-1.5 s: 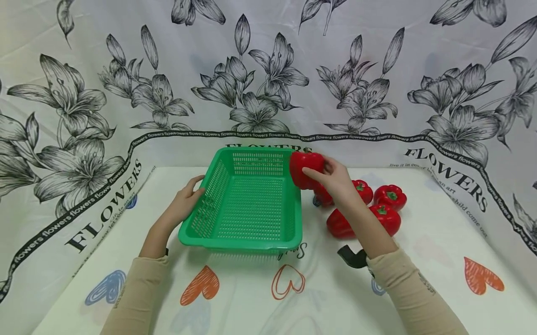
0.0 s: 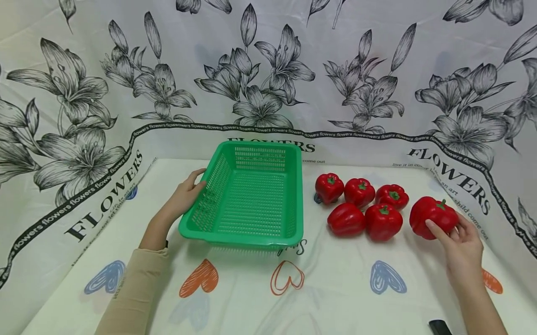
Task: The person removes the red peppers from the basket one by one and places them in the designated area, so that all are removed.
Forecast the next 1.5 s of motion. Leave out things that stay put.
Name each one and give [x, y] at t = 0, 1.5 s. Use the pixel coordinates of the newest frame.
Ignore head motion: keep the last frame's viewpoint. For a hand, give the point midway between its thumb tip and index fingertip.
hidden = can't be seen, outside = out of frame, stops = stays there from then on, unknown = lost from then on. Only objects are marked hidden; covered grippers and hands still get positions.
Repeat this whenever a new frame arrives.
red bell pepper: [432, 218] [418, 224]
right hand: [441, 216] [425, 222]

